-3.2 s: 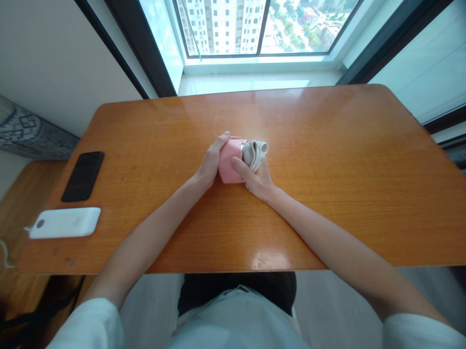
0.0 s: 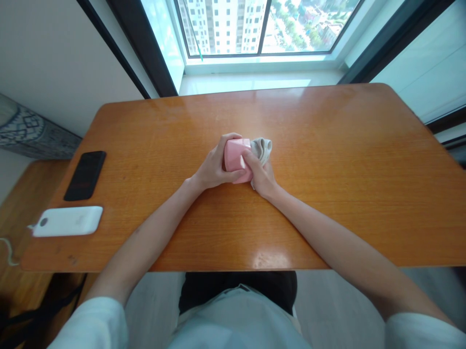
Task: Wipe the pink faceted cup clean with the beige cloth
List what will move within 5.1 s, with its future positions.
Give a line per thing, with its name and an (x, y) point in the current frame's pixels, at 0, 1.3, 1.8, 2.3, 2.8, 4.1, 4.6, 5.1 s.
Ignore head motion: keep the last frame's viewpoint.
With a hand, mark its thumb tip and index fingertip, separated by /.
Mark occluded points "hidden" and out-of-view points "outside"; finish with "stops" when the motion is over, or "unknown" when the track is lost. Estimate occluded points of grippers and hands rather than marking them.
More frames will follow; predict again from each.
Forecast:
left hand: (247, 177)/(241, 138) (252, 193)/(249, 141) (247, 169)/(243, 140) (251, 181)/(248, 142) (243, 155)/(245, 141) (234, 137)/(242, 141) (252, 166)/(248, 137) (230, 139)/(242, 140)
right hand: (243, 151)/(242, 156) (252, 142)/(241, 146) (247, 148)/(239, 153) (251, 142)/(245, 153) (246, 146)/(240, 154) (240, 151)/(238, 155) (253, 139)/(246, 146) (237, 152)/(235, 155)

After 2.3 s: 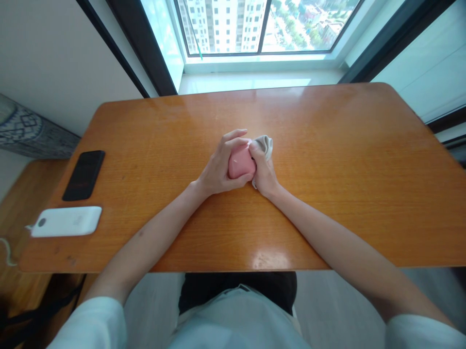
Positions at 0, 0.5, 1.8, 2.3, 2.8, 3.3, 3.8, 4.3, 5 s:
pink faceted cup: (242, 161) (239, 160) (239, 160) (246, 158) (237, 159) (246, 143) (247, 146) (249, 146) (242, 154)
beige cloth: (264, 149) (262, 152) (260, 152) (264, 147) (258, 153) (264, 150) (265, 153) (307, 125) (246, 143)
left hand: (251, 182)/(248, 141) (243, 155)/(245, 141) (233, 137)/(241, 141) (252, 166)/(248, 137) (230, 138)/(242, 139) (244, 156)/(251, 135) (249, 157)/(248, 137) (251, 158)/(247, 135) (252, 162)/(242, 141)
right hand: (251, 142)/(244, 153) (246, 146)/(239, 154) (240, 151)/(238, 155) (253, 139)/(246, 146) (237, 152)/(235, 155) (254, 140)/(241, 139) (264, 140)/(258, 156) (310, 130)/(303, 125) (237, 167)/(234, 136)

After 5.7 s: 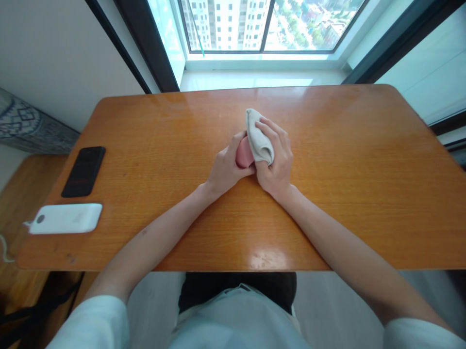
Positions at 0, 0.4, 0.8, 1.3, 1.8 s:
beige cloth: (260, 138) (253, 144) (259, 138) (263, 137) (274, 133)
left hand: (257, 162)/(249, 136) (250, 158)/(246, 152) (253, 160)/(246, 140) (254, 163)/(245, 134) (254, 162)/(249, 133)
right hand: (256, 152)/(252, 124) (233, 172)/(230, 144) (247, 158)/(243, 131) (260, 151)/(254, 123) (271, 143)/(262, 120)

